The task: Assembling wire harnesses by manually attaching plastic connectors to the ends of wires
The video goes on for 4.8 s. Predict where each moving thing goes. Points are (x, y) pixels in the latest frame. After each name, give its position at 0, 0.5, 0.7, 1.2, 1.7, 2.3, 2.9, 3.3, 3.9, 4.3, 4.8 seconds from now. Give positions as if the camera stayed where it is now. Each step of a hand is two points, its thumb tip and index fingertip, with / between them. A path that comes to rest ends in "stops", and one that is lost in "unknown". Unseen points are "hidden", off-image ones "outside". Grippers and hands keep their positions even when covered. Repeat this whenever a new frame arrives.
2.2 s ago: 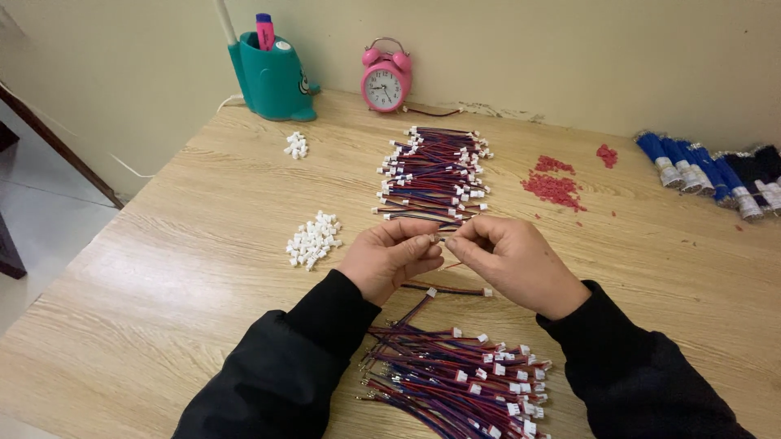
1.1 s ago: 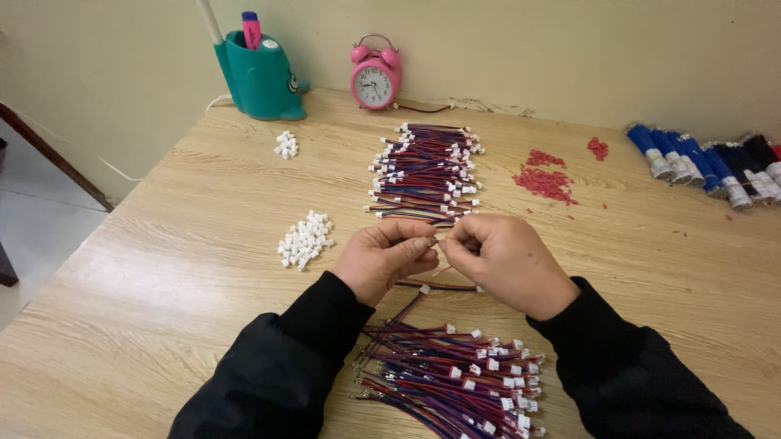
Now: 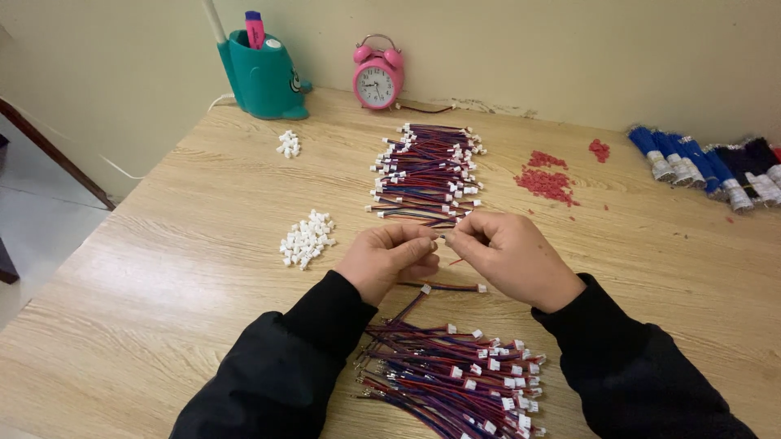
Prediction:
small white plastic connector: (434, 240) (435, 239) (429, 239) (432, 241) (433, 243) (433, 244) (432, 247) (420, 230) (425, 235) stops
left hand: (429, 243)/(433, 235) (430, 244)/(435, 237) (425, 239)/(430, 230) (426, 241)/(431, 232) (428, 244)/(432, 232) (430, 246)/(429, 230) (430, 251)/(428, 231) (419, 231)/(423, 222) (420, 235)/(428, 225) stops
right hand: (453, 237)/(453, 249) (449, 241)/(449, 251) (449, 241)/(449, 252) (449, 242)/(451, 254) (448, 240)/(451, 250) (447, 245)/(451, 252) (443, 246)/(443, 253) (436, 236)/(434, 247) (442, 235)/(443, 238) (442, 239)/(448, 245) (444, 239)/(450, 245)

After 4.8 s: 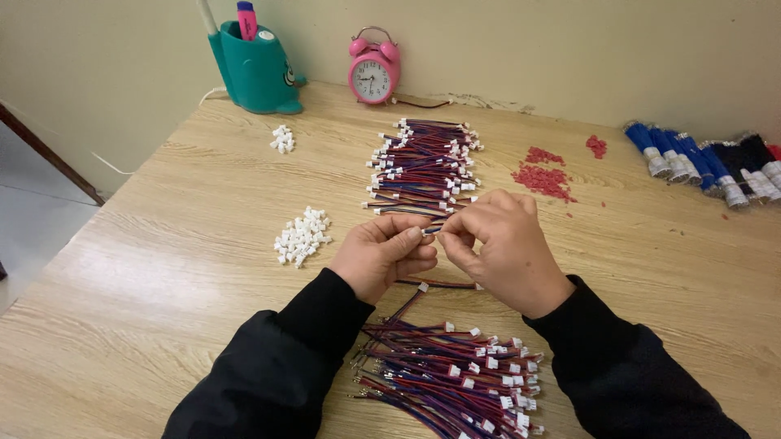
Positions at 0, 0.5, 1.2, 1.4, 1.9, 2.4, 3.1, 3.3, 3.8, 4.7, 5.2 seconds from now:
red and blue wire harness: (449, 228) (446, 228) (423, 226) stops
red and blue wire harness: (438, 284) (438, 284) (440, 259) (448, 267) (450, 263) (452, 260) (441, 261) (446, 254) stops
red and blue wire harness: (393, 317) (393, 317) (405, 334) (402, 328) (402, 328) (402, 328) (402, 328) (402, 328) (402, 328) hidden hidden
small white plastic connector: (423, 232) (419, 228) (374, 237) stops
left hand: (418, 233)/(425, 224) (416, 231)/(417, 220) (437, 310)/(430, 300) (449, 273)/(449, 238) (440, 267)/(445, 265) (434, 266)/(437, 268) (432, 264)/(433, 261) (427, 251)/(428, 248) (431, 254)/(429, 253) (429, 248)/(431, 246) (431, 248)/(432, 247)
right hand: (442, 236)/(448, 243) (446, 239)/(441, 226) (471, 268)/(481, 267) (459, 270)/(471, 270) (458, 258)/(448, 249) (461, 249)/(454, 232) (441, 260)/(440, 266) (453, 251)/(450, 260) (450, 244)/(449, 259) (444, 249)/(438, 249) (443, 252)/(434, 250)

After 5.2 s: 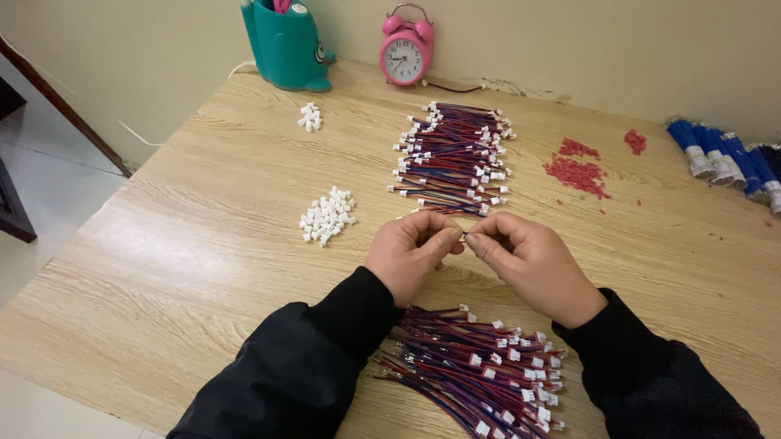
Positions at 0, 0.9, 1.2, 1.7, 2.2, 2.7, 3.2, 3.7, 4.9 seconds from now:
red and blue wire harness: (471, 238) (476, 249) (473, 250) (468, 255) (470, 252) (466, 249) (475, 247) (471, 251) (465, 252)
small white plastic connector: hidden hidden (396, 216) (447, 244) (450, 243) (449, 244) (449, 240) (448, 245) (448, 246)
left hand: (459, 233)/(460, 232) (359, 220)/(355, 214) (395, 218)/(391, 210) (447, 250)/(449, 236) (446, 246)/(451, 234) (454, 256)/(460, 236) (444, 244)/(447, 232) stops
right hand: (473, 237)/(464, 235) (473, 246)/(470, 252) (470, 248)/(468, 251) (468, 250)/(463, 254) (466, 249)/(461, 251) (455, 245)/(449, 252) (475, 244)/(469, 244) (471, 249)/(465, 252) (464, 251)/(461, 256)

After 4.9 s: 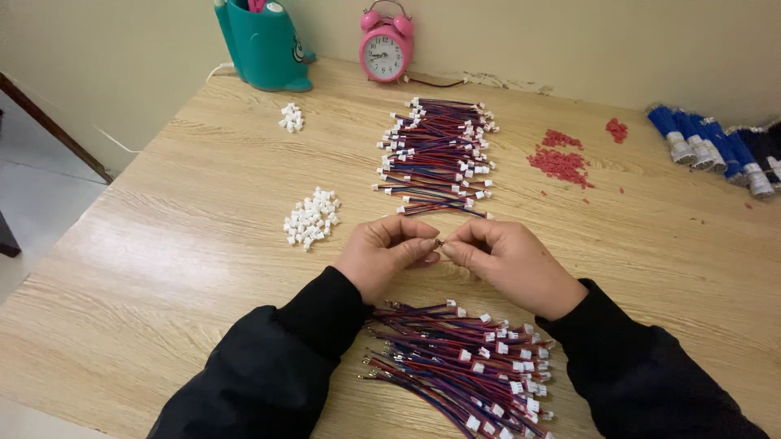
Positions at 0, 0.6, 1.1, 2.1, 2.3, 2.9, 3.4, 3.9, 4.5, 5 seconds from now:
red and blue wire harness: (450, 248) (450, 245) (467, 242) (460, 235) (459, 235) (460, 241) (444, 209) stops
red and blue wire harness: hidden hidden hidden hidden hidden hidden hidden (424, 295) (460, 249) (457, 233)
small white plastic connector: (434, 243) (436, 238) (425, 230) (427, 235) (427, 235) (432, 239) (408, 211) (386, 218) (386, 218) hidden
left hand: (432, 245)/(433, 233) (434, 239)/(434, 228) (423, 230)/(426, 222) (424, 236)/(427, 227) (423, 237)/(427, 228) (426, 241)/(429, 232) (406, 215)/(406, 196) (440, 247)/(447, 232) (433, 254)/(437, 255) (414, 237)/(413, 246)
right hand: (450, 247)/(446, 252) (453, 236)/(446, 244) (439, 247)/(432, 246) (452, 239)/(457, 244) (448, 238)/(455, 246) (448, 242)/(453, 246) (440, 262)/(444, 263) (448, 287)/(455, 288) (480, 253)/(481, 240) (502, 236)/(507, 226)

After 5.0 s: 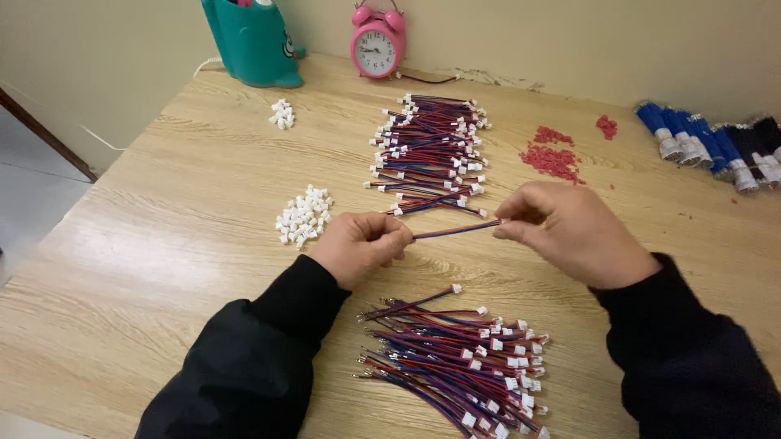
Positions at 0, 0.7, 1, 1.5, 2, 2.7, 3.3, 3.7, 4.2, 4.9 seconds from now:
red and blue wire harness: (451, 230) (445, 237) (445, 235) (443, 236) (445, 239) (442, 245) (441, 247) (439, 247) (445, 246) (448, 249)
small white plastic connector: hidden hidden hidden hidden hidden hidden hidden (403, 227) (411, 234) (418, 241)
left hand: (408, 235)/(407, 244) (424, 238)/(423, 232) (423, 231)/(422, 232) (426, 230)/(425, 234) (331, 215)/(335, 207) (388, 217)/(387, 211) (373, 234)/(366, 230) (400, 227)/(401, 222) (409, 238)/(410, 225) (415, 246)/(417, 233)
right hand: (496, 233)/(501, 223) (447, 240)/(448, 247) (448, 234)/(444, 242) (447, 237)/(447, 247) (444, 238)/(450, 248) (439, 240)/(433, 242) (438, 243)/(434, 246) (438, 244)/(431, 246) (445, 241)/(438, 243) (446, 245)/(442, 251)

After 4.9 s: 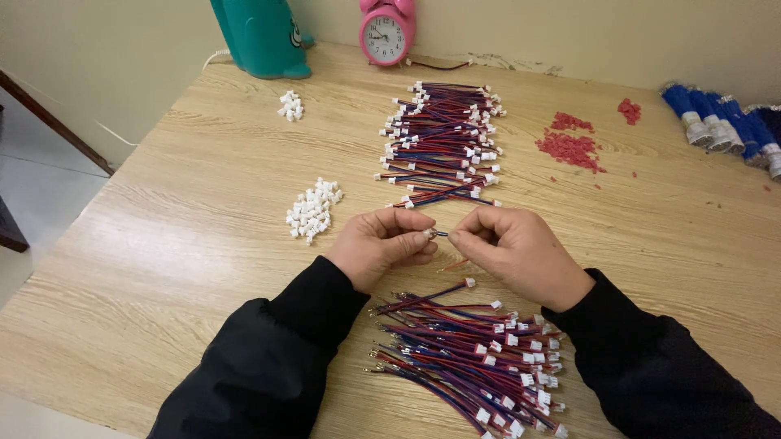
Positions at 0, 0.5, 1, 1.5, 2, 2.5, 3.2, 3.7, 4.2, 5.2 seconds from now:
right hand: (458, 238)/(455, 244) (455, 237)/(452, 245) (452, 239)/(455, 247) (454, 238)/(453, 244) (452, 241)/(451, 247) (452, 237)/(449, 242) (451, 236)/(450, 227) (450, 231)/(457, 232) stops

